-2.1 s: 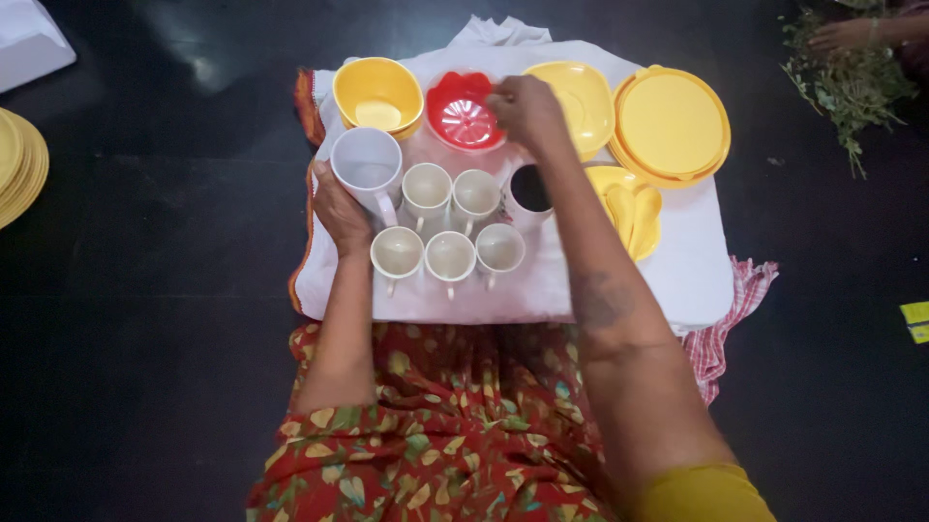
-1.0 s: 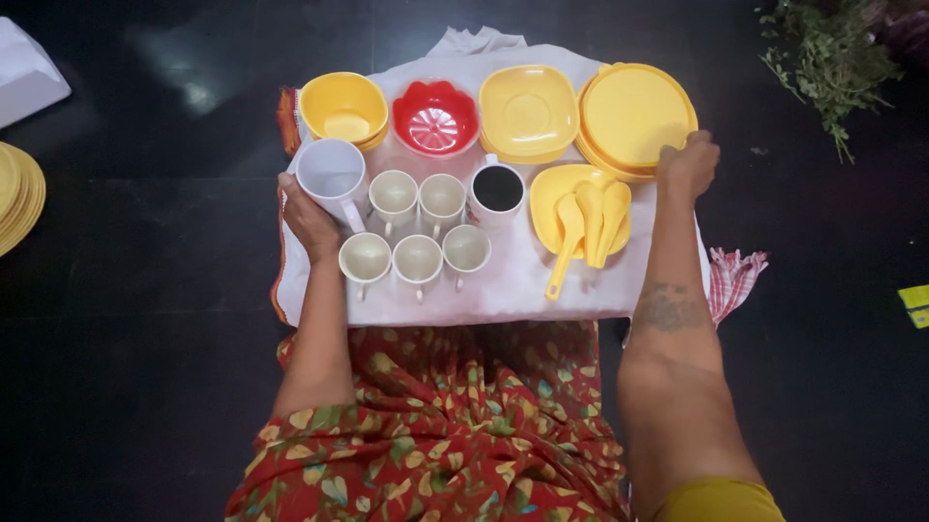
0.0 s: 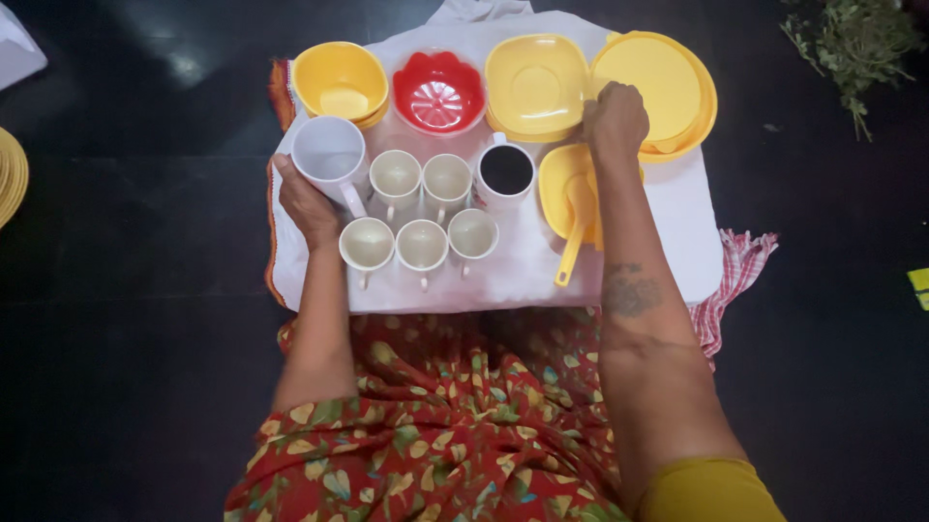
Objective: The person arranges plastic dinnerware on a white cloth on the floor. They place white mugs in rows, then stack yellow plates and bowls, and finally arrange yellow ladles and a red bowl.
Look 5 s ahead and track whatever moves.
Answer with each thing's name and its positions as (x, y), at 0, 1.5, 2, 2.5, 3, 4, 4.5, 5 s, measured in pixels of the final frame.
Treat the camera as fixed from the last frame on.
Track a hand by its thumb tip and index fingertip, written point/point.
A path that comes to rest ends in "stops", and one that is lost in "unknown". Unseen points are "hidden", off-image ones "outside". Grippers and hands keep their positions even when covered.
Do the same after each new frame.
red scalloped bowl with translucent rim: (438, 94) (448, 78) (406, 28) (327, 61) stops
right hand: (593, 103)/(601, 105) (485, 37)/(482, 30) (469, 29)/(466, 13) (390, 55)/(392, 50) (384, 66)/(387, 66) (591, 86)/(595, 84) (587, 101)/(594, 92) (575, 111)/(594, 97)

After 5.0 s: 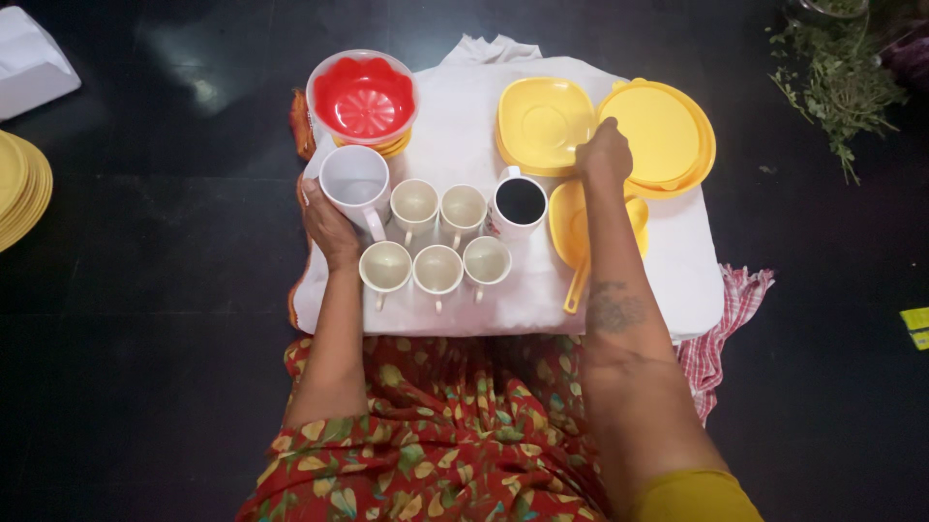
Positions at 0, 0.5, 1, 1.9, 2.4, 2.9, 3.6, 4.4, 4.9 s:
yellow square plate with ladles: (578, 225) (578, 225) (578, 225) (578, 225) (578, 225) (603, 227) (587, 262) (580, 264) (691, 270)
yellow square plate: (547, 122) (556, 118) (544, 78) (690, 275) (692, 275) (692, 275) (692, 275) (692, 275) hidden
left hand: (304, 182)/(334, 171) (303, 182)/(337, 175) (304, 182)/(335, 172) (278, 179)/(322, 166) (277, 178)/(317, 166) (284, 180)/(320, 168) (279, 179)/(315, 165) (295, 174)/(325, 169) (289, 176)/(329, 163)
right hand: (584, 148)/(602, 135) (613, 136)/(614, 130) (597, 112)/(600, 103) (735, 306)/(741, 294) (596, 297)/(596, 261) (589, 274)/(592, 264) (627, 302)/(635, 286) (611, 289)/(610, 289) (724, 311)/(725, 297)

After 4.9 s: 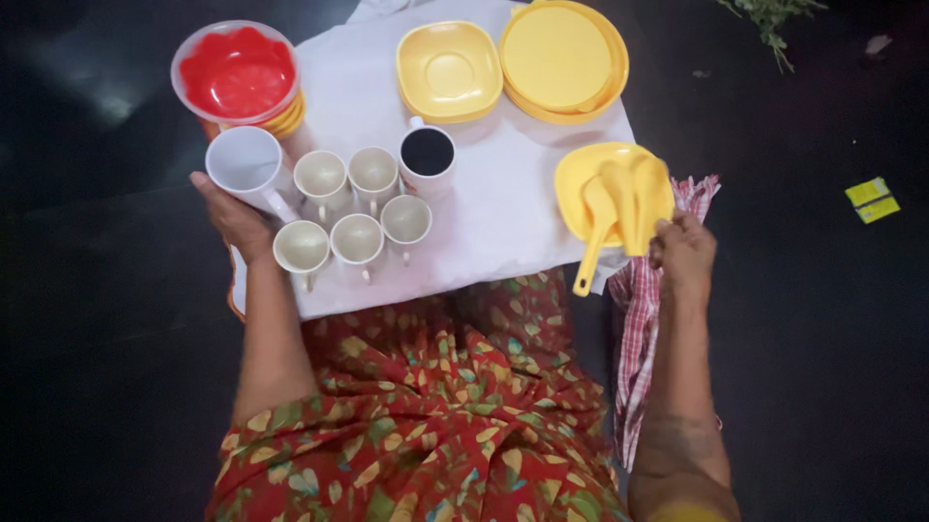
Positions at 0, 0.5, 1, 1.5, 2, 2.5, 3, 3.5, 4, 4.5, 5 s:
yellow square plate: (449, 68) (449, 68) (449, 68) (444, 80) (487, 81) (514, 218) (505, 221) (497, 223) (497, 223) (497, 223) hidden
yellow square plate: hidden hidden hidden hidden (438, 82) (438, 82) (438, 82) (439, 75) (434, 59) (533, 178) (522, 216)
right hand: (662, 229)/(661, 216) (673, 220)/(683, 208) (514, 135)/(513, 126) (477, 122)/(476, 122) (535, 129)/(539, 120) (550, 271)/(544, 254) (527, 274)/(529, 252) (469, 120)/(466, 118) (468, 84)/(474, 88) (560, 234)/(558, 224) (545, 269)/(538, 259)

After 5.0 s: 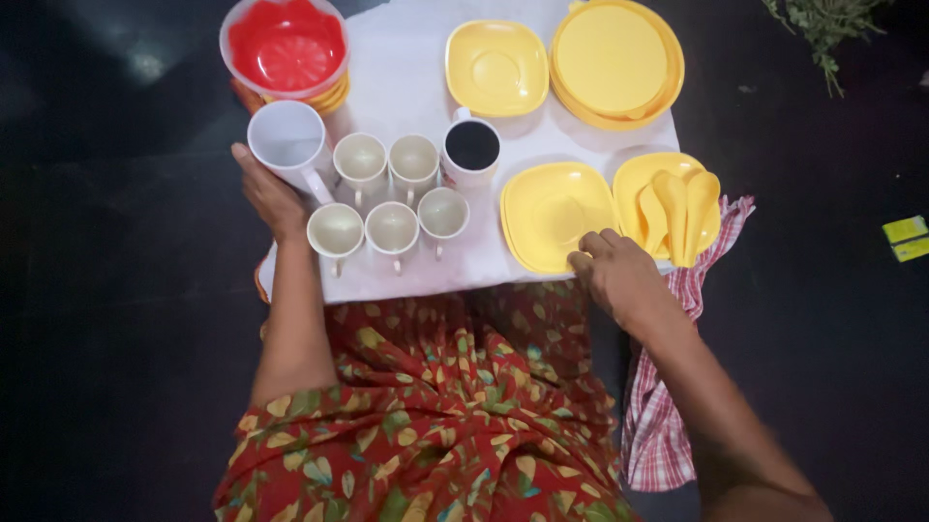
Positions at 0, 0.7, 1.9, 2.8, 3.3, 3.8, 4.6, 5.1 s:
yellow square plate: (496, 68) (493, 63) (577, 208) (572, 217) stops
left hand: (234, 150)/(280, 145) (235, 157)/(276, 149) (242, 152)/(285, 148) (191, 176)/(206, 146) (160, 329)/(168, 209) (132, 255)/(123, 98) (154, 196)/(132, 43) (229, 217)/(207, 102)
right hand: (583, 272)/(577, 262) (503, 115)/(499, 117) (592, 271)/(585, 256) (581, 252)/(580, 228) (728, 225)/(741, 186) (647, 159)/(652, 114) (622, 108)/(631, 65) (666, 87)/(668, 50)

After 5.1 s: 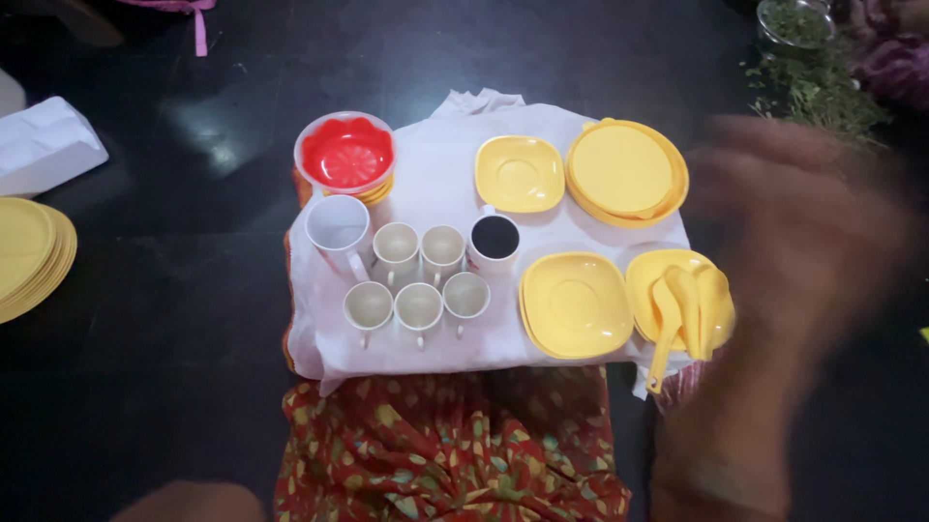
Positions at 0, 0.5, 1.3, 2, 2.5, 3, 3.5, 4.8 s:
yellow square plate: (518, 174) (515, 164) (593, 284) (580, 280) (569, 294) stops
round yellow lid: (620, 168) (620, 168) (620, 168) (620, 168) (633, 163) (500, 152) (449, 179) (455, 212)
stack of round yellow lids: hidden hidden hidden hidden hidden (624, 168) (624, 168) (470, 143)
left hand: (304, 312)/(298, 226) (384, 214)/(409, 181) (580, 303)/(540, 266) (612, 293)/(588, 246) (545, 186)/(514, 147) (438, 135)/(406, 128) (446, 147)/(409, 128) (451, 157)/(421, 135)
right hand: (667, 202)/(667, 172) (544, 185)/(562, 176) (639, 305)/(647, 278) (663, 203)/(667, 206) (682, 192)/(685, 196) (571, 155)/(563, 153) (500, 182)/(502, 178) (534, 153)/(537, 148)

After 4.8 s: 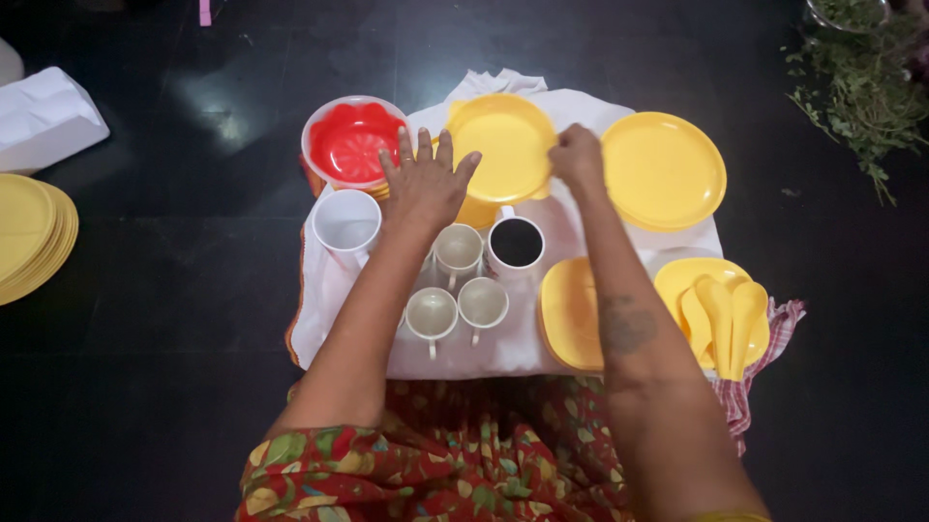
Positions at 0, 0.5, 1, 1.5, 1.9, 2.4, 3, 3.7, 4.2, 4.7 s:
stack of round yellow lids: (501, 148) (503, 193) stops
round yellow plate: (662, 168) (662, 168) (662, 168) (652, 164) (654, 136) (537, 189) (552, 208) (661, 162) (651, 175) (666, 182)
round yellow plate: hidden hidden hidden hidden hidden hidden (457, 210) (483, 208) (498, 213) (521, 206)
left hand: (473, 156)/(440, 129) (501, 180)/(468, 141) (594, 349)/(592, 299) (574, 326)/(565, 283) (535, 245)/(536, 218) (474, 219)/(474, 196) (467, 237)/(465, 216) (400, 235)/(431, 218) (417, 241)/(438, 218) (425, 238)/(441, 219)
right hand: (558, 148)/(561, 143) (582, 159)/(587, 150) (634, 201)/(633, 195) (677, 201)/(687, 204) (692, 174)/(691, 177) (608, 194)/(606, 162) (634, 210)/(639, 203) (697, 192)/(712, 175) (663, 186)/(682, 181) (596, 181)/(608, 183)

